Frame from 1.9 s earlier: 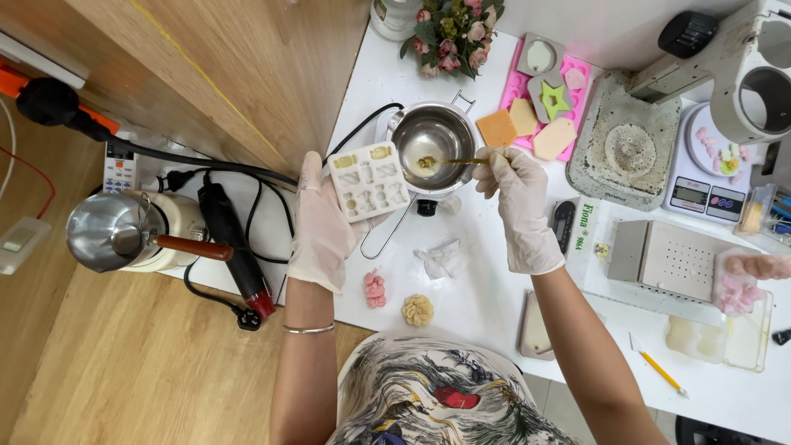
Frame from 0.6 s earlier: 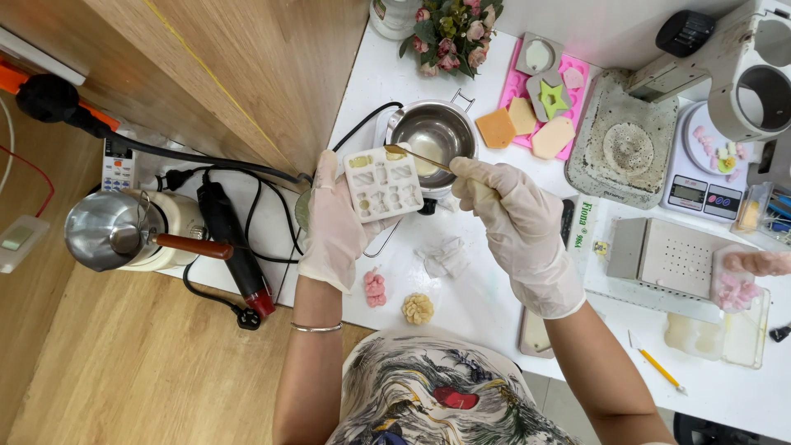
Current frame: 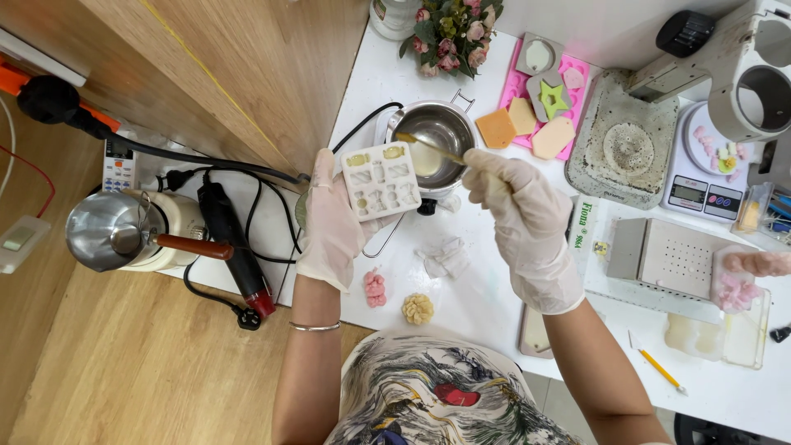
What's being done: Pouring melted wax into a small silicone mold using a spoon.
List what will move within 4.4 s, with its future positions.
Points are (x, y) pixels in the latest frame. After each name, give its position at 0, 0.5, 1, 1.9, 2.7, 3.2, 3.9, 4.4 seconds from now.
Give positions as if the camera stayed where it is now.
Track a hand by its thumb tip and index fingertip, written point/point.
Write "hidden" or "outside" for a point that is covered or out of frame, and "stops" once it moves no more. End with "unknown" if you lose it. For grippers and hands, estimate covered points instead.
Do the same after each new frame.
long gold spoon: (444, 153) (468, 149) (451, 164) (431, 167) (468, 136) (445, 169) (440, 155) (431, 168)
right hand: (487, 177)/(475, 160) (495, 142)/(483, 143) (502, 151)/(484, 158) (468, 187)/(456, 170) (506, 139)/(494, 135) (487, 157)/(470, 162) (499, 166)/(480, 157) (470, 193)/(455, 173)

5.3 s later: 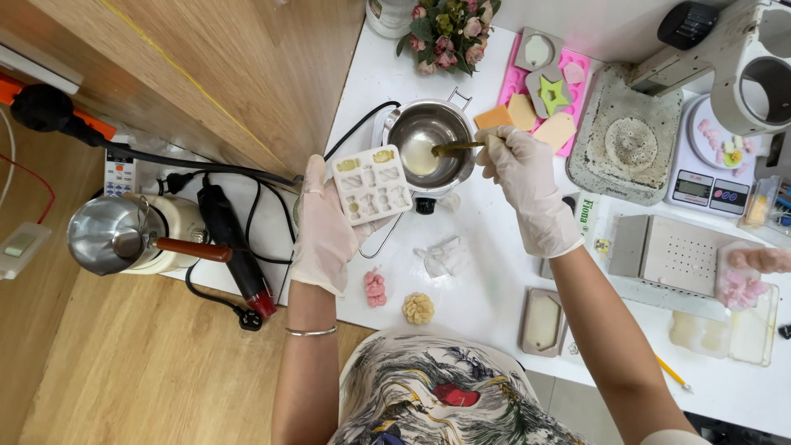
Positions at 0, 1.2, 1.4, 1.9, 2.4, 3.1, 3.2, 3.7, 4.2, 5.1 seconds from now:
long gold spoon: (463, 146) (427, 156) (424, 160) (437, 147) (454, 163) (441, 149) (436, 152) (424, 159) (432, 152) (446, 167)
right hand: (492, 138)/(479, 141) (477, 159)/(457, 154) (465, 175)/(448, 163) (493, 157)/(476, 147) (492, 150)/(478, 155) (512, 140)/(490, 142) (499, 148)/(477, 148) (468, 173)/(454, 159) (488, 167)/(470, 156) (497, 156)/(478, 161)

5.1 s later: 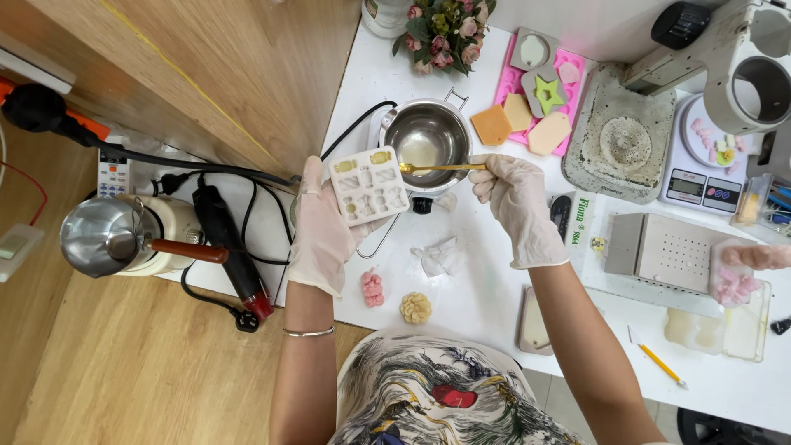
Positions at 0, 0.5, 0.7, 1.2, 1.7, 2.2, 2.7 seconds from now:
long gold spoon: (445, 168) (443, 150) (431, 156) (421, 167) (467, 147) (446, 172) (444, 170)
right hand: (496, 157)/(476, 162) (514, 143)/(491, 145) (487, 163)/(467, 157) (465, 193)/(455, 175) (500, 144)/(489, 143) (491, 154)/(475, 162) (513, 157)/(491, 163)

